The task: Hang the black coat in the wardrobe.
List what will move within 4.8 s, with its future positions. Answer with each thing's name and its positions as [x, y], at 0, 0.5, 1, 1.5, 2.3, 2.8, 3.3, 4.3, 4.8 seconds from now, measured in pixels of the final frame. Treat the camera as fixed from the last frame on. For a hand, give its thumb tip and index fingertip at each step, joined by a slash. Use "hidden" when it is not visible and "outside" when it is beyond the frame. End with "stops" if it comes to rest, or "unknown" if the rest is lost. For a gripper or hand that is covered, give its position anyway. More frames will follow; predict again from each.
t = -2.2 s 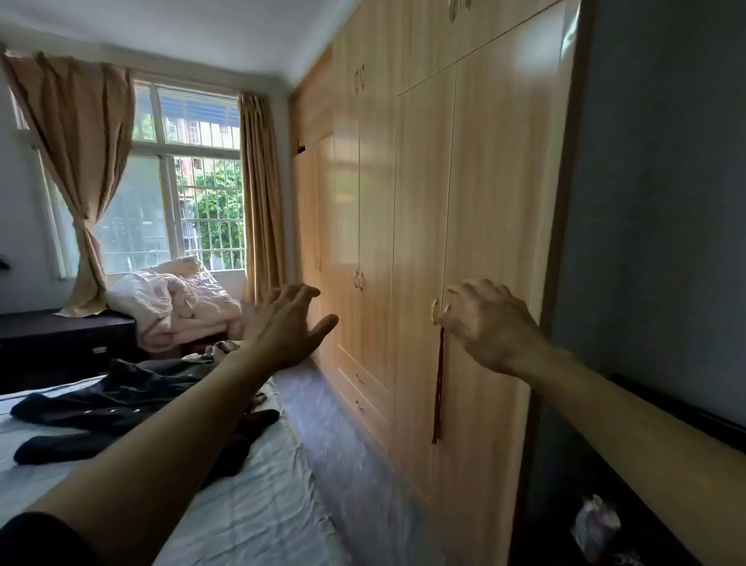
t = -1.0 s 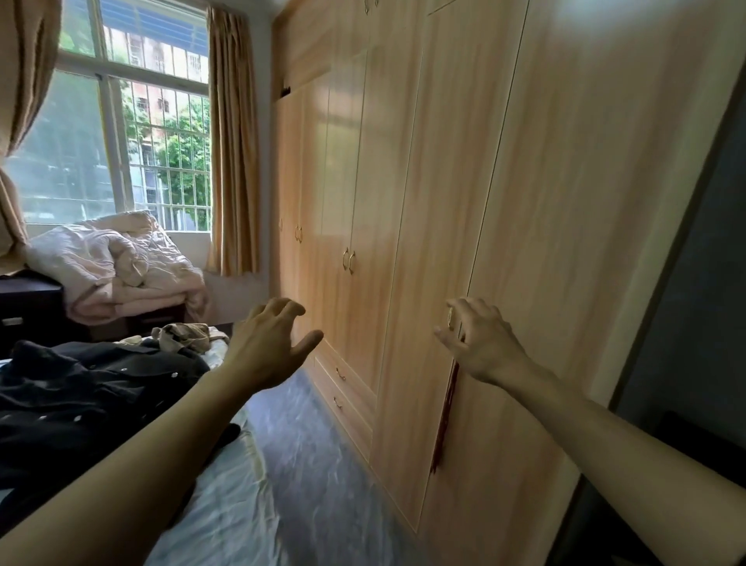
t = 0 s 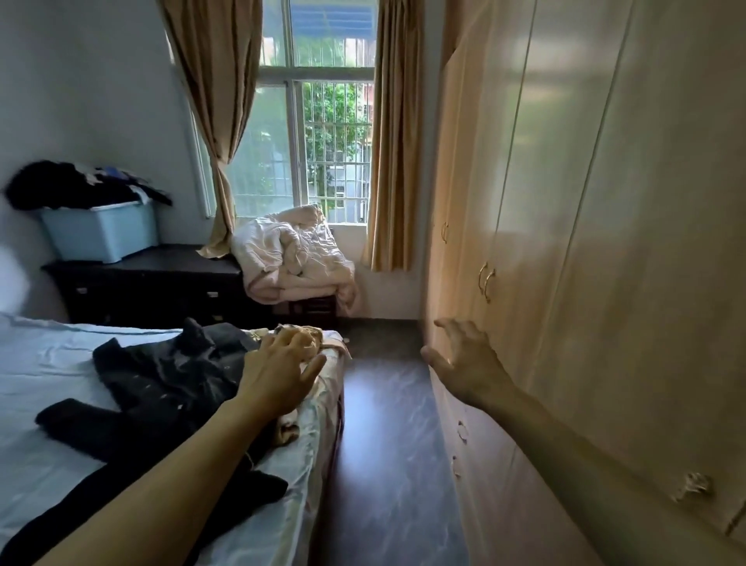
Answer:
black coat on a teal hanger: [163, 391] [163, 391] [163, 391] [163, 391] [163, 391] [163, 391] [163, 391] [163, 391] [202, 425]
left hand: [324, 356]/[314, 347] [338, 295]/[329, 289] [346, 273]/[337, 268] [326, 252]/[318, 248] [258, 262]/[245, 261] [247, 289]/[234, 293] [229, 344]/[217, 354] [257, 419]/[252, 436] [253, 421]/[260, 439]
right hand: [422, 345]/[435, 318] [400, 277]/[408, 266] [387, 252]/[391, 243] [357, 242]/[358, 234] [276, 247]/[267, 242] [252, 267]/[236, 265] [227, 313]/[208, 314] [208, 426]/[206, 440] [210, 440]/[197, 461]

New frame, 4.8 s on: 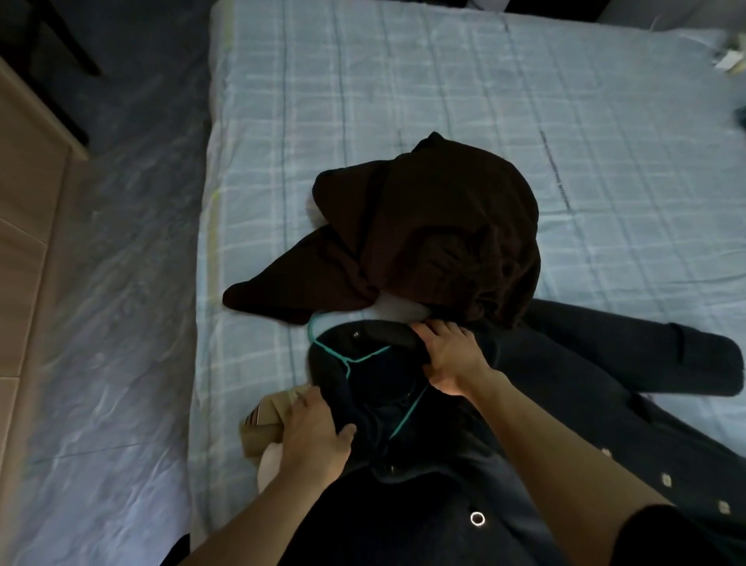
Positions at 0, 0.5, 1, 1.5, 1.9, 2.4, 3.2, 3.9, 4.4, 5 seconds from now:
black coat on a teal hanger: [495, 467] [490, 483] [450, 506] [435, 491] [430, 544] hidden hidden hidden hidden hidden
left hand: [351, 422]/[320, 391] [334, 431]/[323, 391] [281, 457]/[284, 398] [285, 450]/[287, 393] [298, 469]/[304, 402] unknown
right hand: [422, 369]/[412, 319] [421, 375]/[414, 341] [393, 402]/[384, 385] [392, 360]/[381, 340] [435, 379]/[427, 365] unknown

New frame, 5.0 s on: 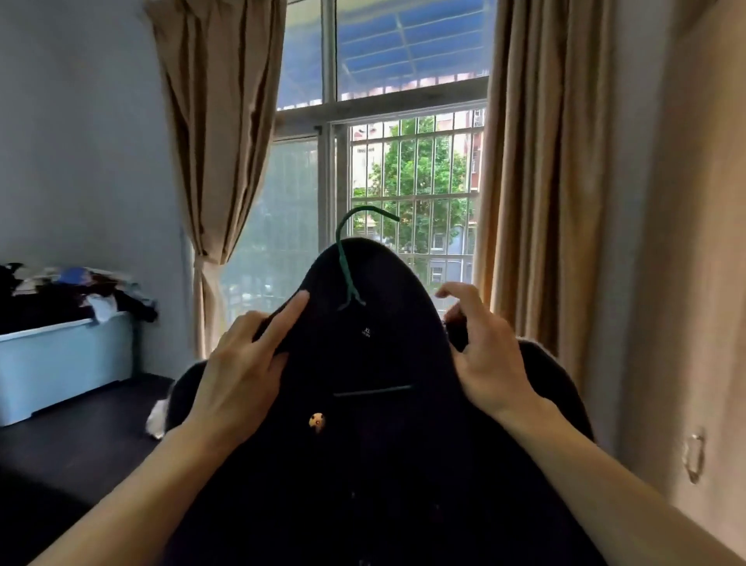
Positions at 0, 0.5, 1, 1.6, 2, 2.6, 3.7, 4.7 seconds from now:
black coat on a teal hanger: [373, 467] [448, 442] [494, 414] [478, 401] [498, 431] [502, 503] [467, 458] [466, 458]
left hand: [282, 353]/[297, 285] [390, 344]/[406, 309] [457, 334]/[469, 308] [480, 349]/[492, 324] [514, 364]/[534, 335] [527, 397]/[556, 360] [491, 372]/[516, 346] [495, 390]/[519, 361]
right hand: [423, 326]/[433, 292] [505, 356]/[485, 326] [541, 354]/[539, 324] [536, 368]/[542, 340] [576, 402]/[596, 368] [615, 478]/[659, 445] [627, 496]/[614, 486] [562, 482]/[556, 404]

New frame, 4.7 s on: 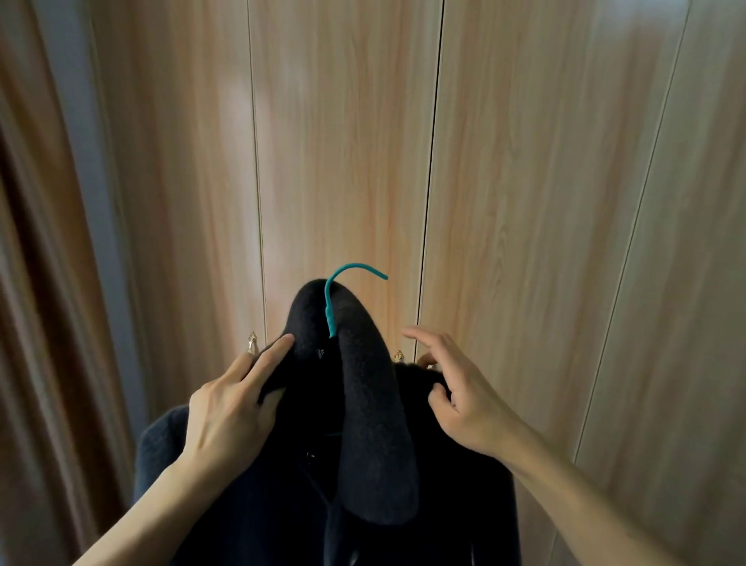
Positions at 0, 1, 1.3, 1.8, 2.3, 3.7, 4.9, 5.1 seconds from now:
black coat on a teal hanger: [338, 478] [354, 493] [356, 497] [357, 505] [317, 503] [330, 435] outside outside
right wooden wardrobe door: [530, 245] [530, 245] [530, 245] [530, 245] [530, 245] [522, 304] [669, 318] [704, 335]
left hand: [282, 385]/[287, 333] [334, 408]/[331, 353] [356, 400]/[346, 339] [371, 412]/[342, 347] [329, 410]/[318, 390] [329, 396]/[322, 382] [471, 546]/[469, 497] [525, 565]/[516, 512]
right hand: [428, 387]/[398, 335] [387, 400]/[377, 364] [393, 392]/[384, 354] [378, 403]/[365, 366] [337, 413]/[348, 365] [406, 384]/[402, 342] outside/[642, 500] outside/[734, 537]

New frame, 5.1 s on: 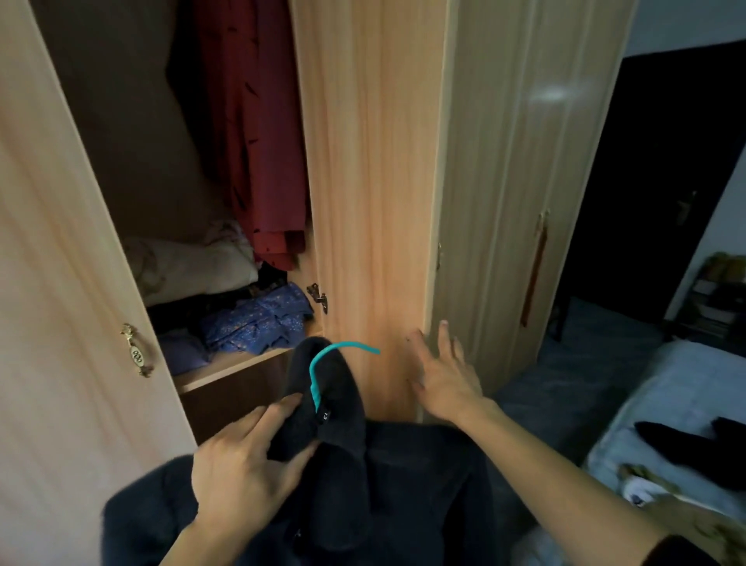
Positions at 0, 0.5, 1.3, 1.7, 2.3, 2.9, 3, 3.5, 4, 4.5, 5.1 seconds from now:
black coat on a teal hanger: [332, 496] [350, 492] [183, 541] [162, 463] [218, 339] [230, 345] [228, 356] [174, 461] outside outside outside
right wooden wardrobe door: [375, 210] [372, 176] stops
left wooden wardrobe door: [64, 280] [64, 280] [64, 280] [64, 280] [64, 280] outside outside outside hidden hidden hidden
left hand: [317, 428]/[299, 396] [343, 406]/[319, 368] [205, 433]/[180, 378] [139, 371]/[153, 337] [154, 242]/[147, 236] [136, 274]/[139, 238] [137, 279]/[138, 240] [56, 364]/[64, 288] outside outside outside
right hand: [414, 383]/[414, 326] [338, 437]/[338, 338] [243, 420]/[216, 384] [198, 354]/[192, 336] [232, 291]/[222, 265] [238, 299]/[228, 273] [236, 304]/[224, 277] [189, 368]/[167, 331] [90, 452]/[45, 412] outside outside

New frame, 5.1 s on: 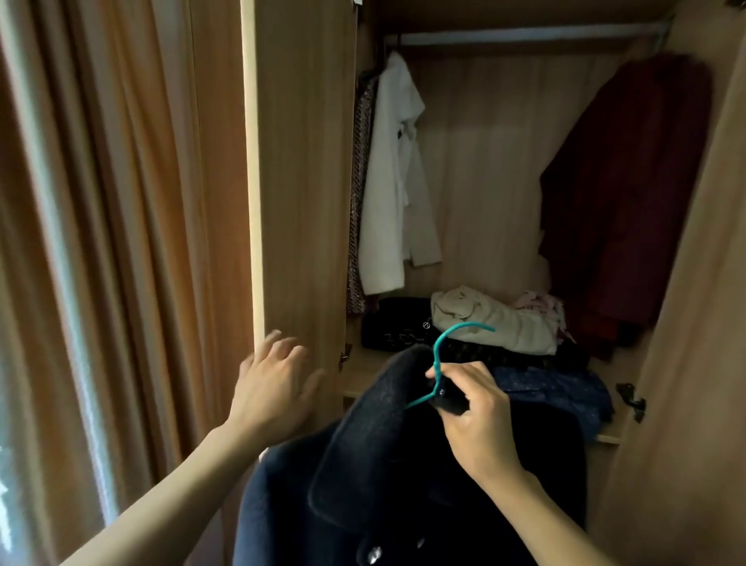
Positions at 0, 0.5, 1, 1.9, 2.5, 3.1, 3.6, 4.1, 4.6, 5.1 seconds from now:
black coat on a teal hanger: [414, 490] [424, 510] [442, 531] [471, 529] [458, 533] [423, 525] [420, 508] [431, 465] [466, 409] [508, 298]
left hand: [326, 367]/[314, 348] [401, 434]/[408, 366] [423, 456]/[422, 400] [480, 475]/[501, 449] [493, 449]/[468, 404] [413, 450]/[425, 422] [404, 432]/[421, 399] [386, 397]/[392, 340] [423, 325]/[438, 303] [473, 213]/[482, 202]
right hand: [430, 398]/[426, 372] [430, 401]/[430, 371] [421, 426]/[446, 397] [448, 382]/[465, 380] [485, 354]/[490, 385] [430, 414]/[440, 370] [471, 440]/[467, 392] [501, 383]/[498, 342] [550, 359]/[543, 319] [580, 238]/[582, 215]

